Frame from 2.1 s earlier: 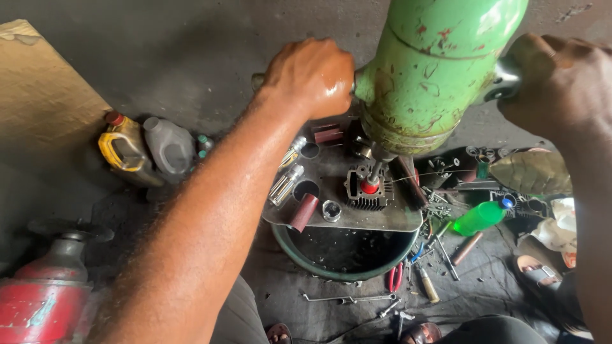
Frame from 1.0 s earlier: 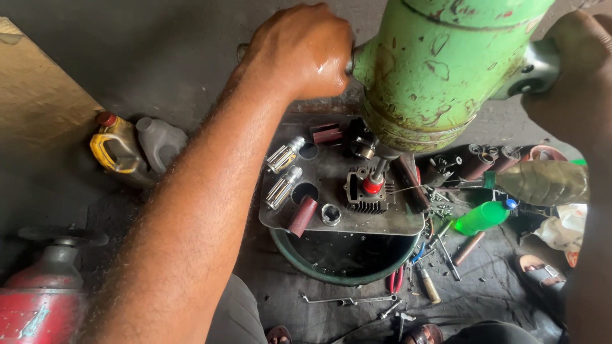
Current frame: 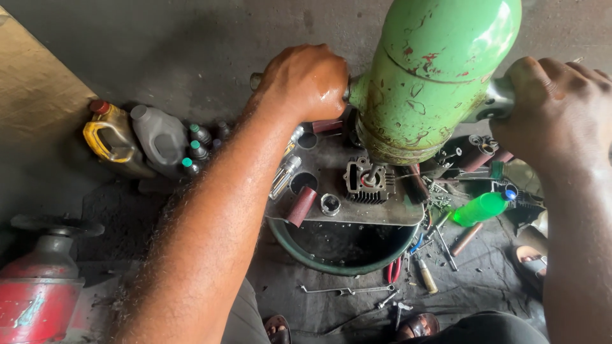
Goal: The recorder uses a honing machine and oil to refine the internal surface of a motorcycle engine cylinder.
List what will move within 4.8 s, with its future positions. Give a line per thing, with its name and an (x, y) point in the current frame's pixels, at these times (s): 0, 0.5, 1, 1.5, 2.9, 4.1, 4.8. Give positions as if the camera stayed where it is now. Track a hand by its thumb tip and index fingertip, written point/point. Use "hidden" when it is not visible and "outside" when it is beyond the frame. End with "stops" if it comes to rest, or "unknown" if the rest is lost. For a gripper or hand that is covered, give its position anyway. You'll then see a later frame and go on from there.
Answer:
green honing machine: (430, 82) (433, 67) (435, 42) (436, 45) (432, 80) hidden (421, 68)
left hand: (328, 97)/(330, 94) (328, 86)/(327, 84) (327, 61)/(327, 51) (328, 58)/(330, 46) (336, 107)/(335, 102) unknown
right hand: (510, 108)/(519, 88) (508, 78)/(520, 57) (530, 65)/(532, 22) (531, 74)/(533, 41) (496, 85)/(504, 69) unknown

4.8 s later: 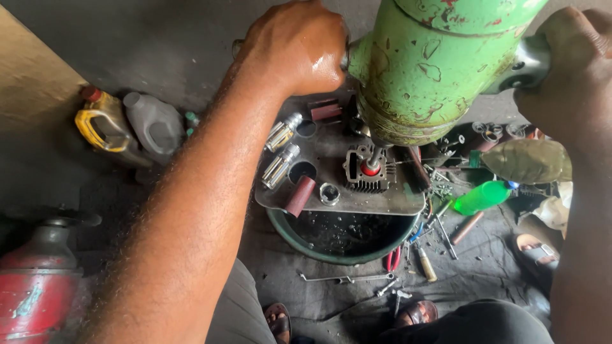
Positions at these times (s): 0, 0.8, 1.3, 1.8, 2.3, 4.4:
green honing machine: (432, 53) (439, 55) (440, 27) (440, 28) (440, 45) (443, 35)
left hand: (326, 68)/(326, 59) (339, 79)/(340, 73) (331, 42)/(326, 27) (332, 38)/(330, 20) (332, 59)/(333, 49) unknown
right hand: (524, 86)/(546, 57) (516, 60)/(526, 37) (552, 138)/(572, 97) unknown

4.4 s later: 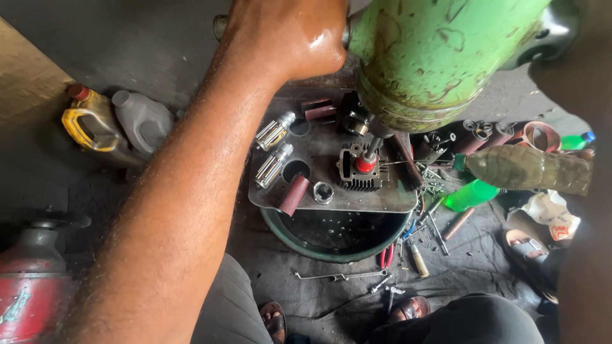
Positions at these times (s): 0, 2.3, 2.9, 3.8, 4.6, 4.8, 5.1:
green honing machine: (435, 33) (445, 53) (434, 67) (443, 37) (439, 50) (439, 58) (438, 69)
right hand: (538, 61)/(547, 24) (527, 82)/(549, 42) (521, 91)/(538, 67) (534, 54)/(544, 24) (529, 71)/(544, 31) (528, 78)/(549, 43) (526, 88)/(548, 62)

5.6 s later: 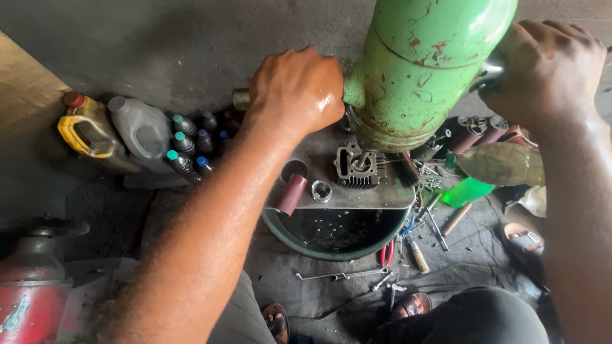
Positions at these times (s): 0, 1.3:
green honing machine: (421, 72) (416, 35)
left hand: (323, 98)/(321, 91) (315, 36)/(315, 16)
right hand: (511, 70)/(515, 64) (517, 56)/(518, 44)

